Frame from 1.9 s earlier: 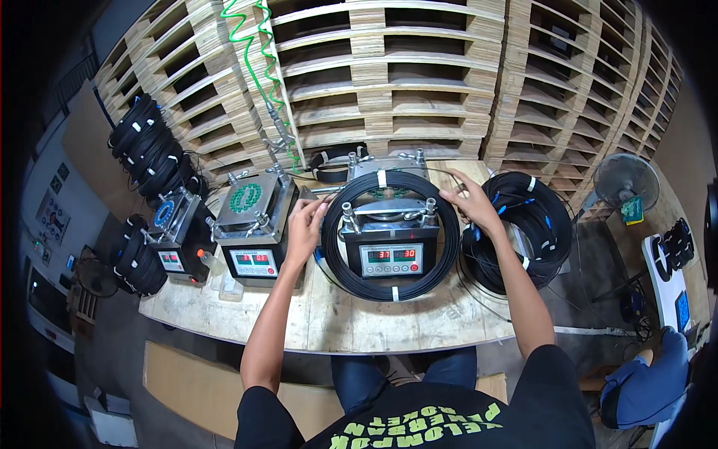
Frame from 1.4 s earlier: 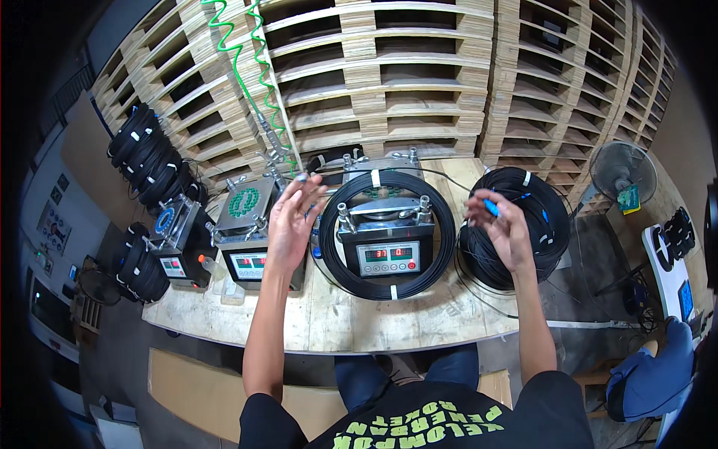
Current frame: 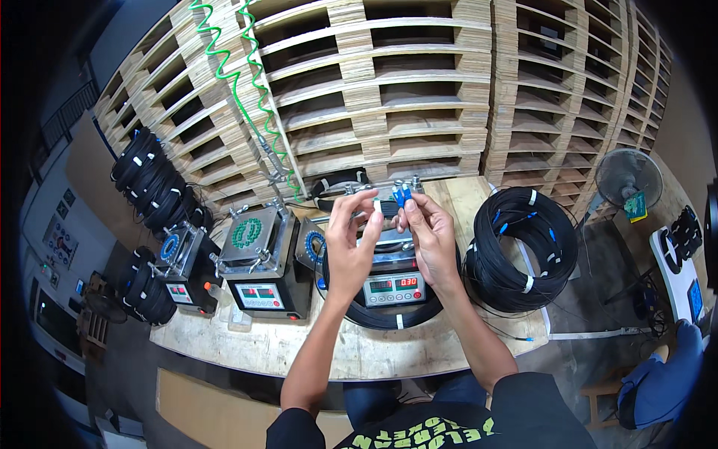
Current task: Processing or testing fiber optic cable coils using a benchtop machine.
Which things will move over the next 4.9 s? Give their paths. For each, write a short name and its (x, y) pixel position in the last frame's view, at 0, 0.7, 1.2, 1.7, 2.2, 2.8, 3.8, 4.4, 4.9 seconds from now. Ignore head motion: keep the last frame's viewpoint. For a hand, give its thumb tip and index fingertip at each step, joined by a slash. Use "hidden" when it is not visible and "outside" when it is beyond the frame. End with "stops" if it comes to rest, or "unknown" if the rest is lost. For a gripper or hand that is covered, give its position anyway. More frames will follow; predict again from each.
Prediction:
blue fiber connector: (399, 196) (406, 221) (407, 228) (409, 234) (410, 237) (419, 231) (428, 217) (406, 201) (372, 162)
blue fiber connector: (406, 194) (410, 217) (413, 224) (414, 230) (414, 234) (424, 227) (431, 211) (412, 198) (407, 161)
left hand: (378, 214)/(376, 194) (398, 216)/(399, 214) (404, 218)/(396, 225) (395, 221)/(390, 220) (410, 227)/(405, 223) (399, 201)/(398, 200) (230, 306)/(228, 305) (285, 273)/(287, 266) (359, 185)/(361, 178)
right hand: (409, 204)/(401, 201) (411, 229)/(404, 224) (416, 234)/(406, 230) (417, 236)/(406, 232) (416, 240)/(406, 237) (423, 235)/(416, 237) (432, 222)/(423, 220) (411, 209)/(405, 207) (410, 171)/(402, 170)

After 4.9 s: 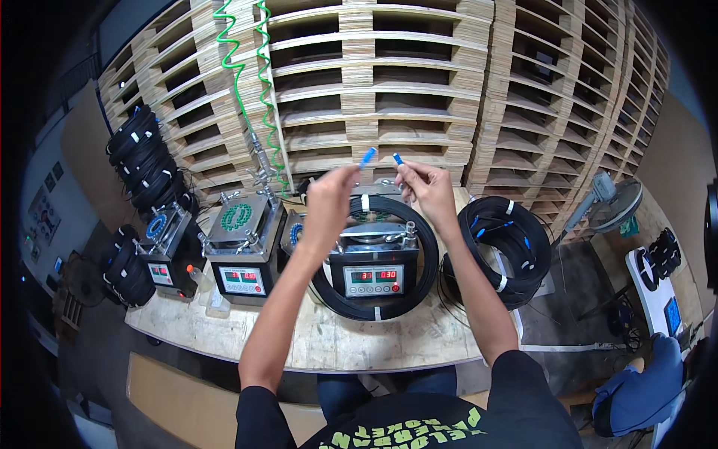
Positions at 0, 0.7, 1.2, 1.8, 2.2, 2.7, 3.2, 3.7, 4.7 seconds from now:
blue fiber connector: (368, 157) (365, 182) (367, 202) (367, 203) (368, 203) (367, 206) hidden hidden (373, 202)
blue fiber connector: (398, 161) (379, 169) (375, 186) (376, 186) (376, 187) (377, 187) hidden hidden (369, 185)
left hand: (354, 176)/(356, 171) (355, 172)/(356, 171) (356, 191)/(357, 189) (354, 193)/(356, 190) (355, 191)/(355, 189) (359, 191)/(358, 190) (363, 193)/(364, 190) (366, 196)/(370, 191) (341, 210)/(348, 207)
right hand: (401, 169)/(393, 168) (391, 179)/(380, 176) (385, 196)/(382, 195) (389, 195)/(382, 193) (388, 200)/(383, 195) (385, 205)/(385, 198) (386, 198)/(374, 194) (386, 201)/(384, 198) (399, 200)/(392, 186)

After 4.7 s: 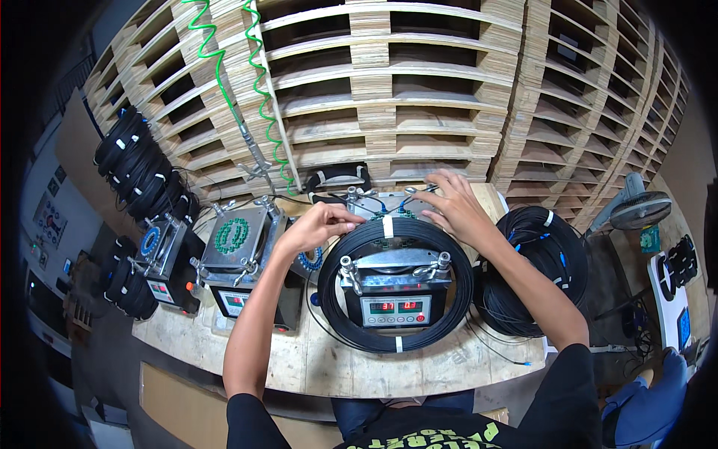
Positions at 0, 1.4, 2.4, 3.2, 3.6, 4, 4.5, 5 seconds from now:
left hand: (354, 226)/(363, 222) (386, 196)/(399, 196) (393, 193)/(401, 195) (352, 164)/(379, 176) (343, 169)/(348, 173) (348, 177)/(341, 178) (343, 177)/(348, 181) (347, 175)/(356, 186)
right hand: (425, 214)/(417, 197) (429, 176)/(432, 169) (432, 178)/(425, 171) (426, 205)/(441, 177) stops

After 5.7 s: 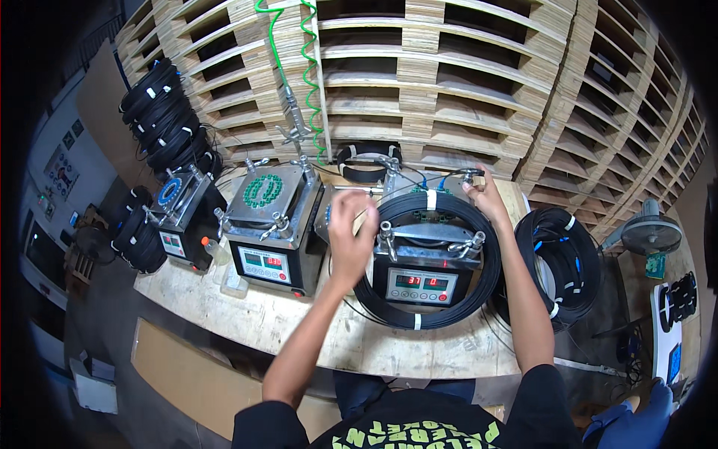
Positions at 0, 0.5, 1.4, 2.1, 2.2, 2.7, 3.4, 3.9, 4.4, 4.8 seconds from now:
left hand: (379, 212)/(373, 193) (374, 244)/(376, 234) (363, 239)/(361, 243) (353, 242)/(355, 244) (354, 241)/(356, 242) (352, 242)/(353, 242) (347, 241)/(344, 236) (348, 225)/(350, 215) (367, 209)/(374, 198) (386, 200)/(398, 192)
right hand: (462, 186)/(475, 165) (461, 185)/(473, 166) (459, 183)/(475, 164) (450, 264)/(458, 244) (449, 268)/(459, 249) (481, 260)/(481, 255) (486, 270)/(495, 256) (495, 228)/(490, 215) (469, 203)/(466, 189) (444, 192)/(440, 179)

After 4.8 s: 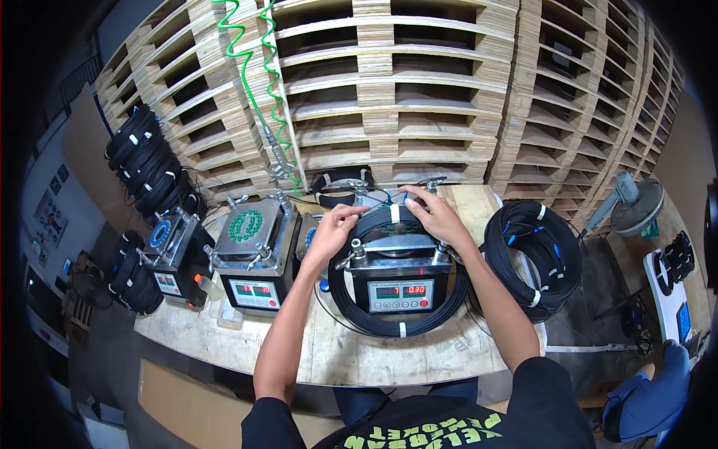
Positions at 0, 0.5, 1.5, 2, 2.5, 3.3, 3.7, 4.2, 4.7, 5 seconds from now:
left hand: (356, 219)/(367, 210) (376, 209)/(378, 210) (385, 208)/(379, 211) (376, 203)/(371, 206) (373, 201)/(372, 203) (336, 239)/(344, 231) (342, 233)/(351, 224) (346, 222)/(359, 219) (382, 205)/(380, 202) (383, 201)/(383, 199)
right hand: (408, 204)/(403, 193) (414, 199)/(410, 190) (414, 200)/(415, 204) (416, 200)/(420, 205) (416, 196)/(420, 197) (422, 195)/(421, 196) (417, 197)/(412, 201) (421, 196)/(419, 203) (425, 191)/(421, 196) (425, 191)/(421, 192)

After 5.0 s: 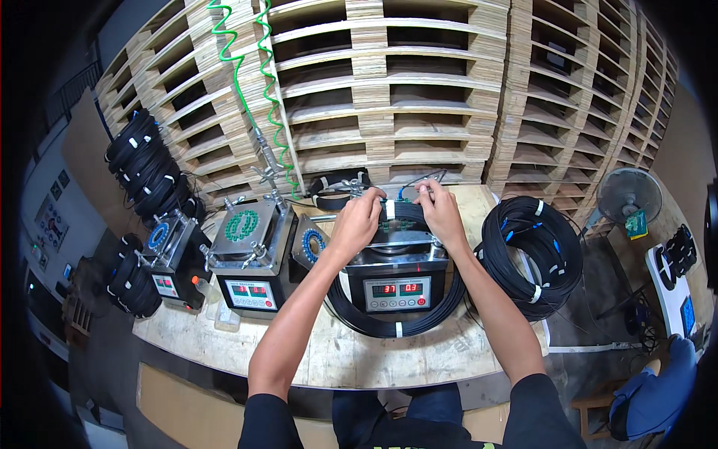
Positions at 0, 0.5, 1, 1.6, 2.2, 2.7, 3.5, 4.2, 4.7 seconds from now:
left hand: (380, 198)/(380, 196) (379, 196)/(381, 192) (378, 198)/(380, 193) (340, 192)/(338, 185) (357, 188)/(346, 166) (354, 188)/(342, 165) (330, 234)/(325, 223) (330, 190)/(336, 195) (352, 177)/(352, 192)
right hand: (422, 188)/(418, 189) (424, 189)/(422, 183) (422, 194)/(414, 190) (430, 192)/(422, 195) (422, 322)/(419, 311) (408, 335)/(405, 312) (456, 253)/(462, 245) (435, 174)/(434, 175) (437, 175)/(438, 182)

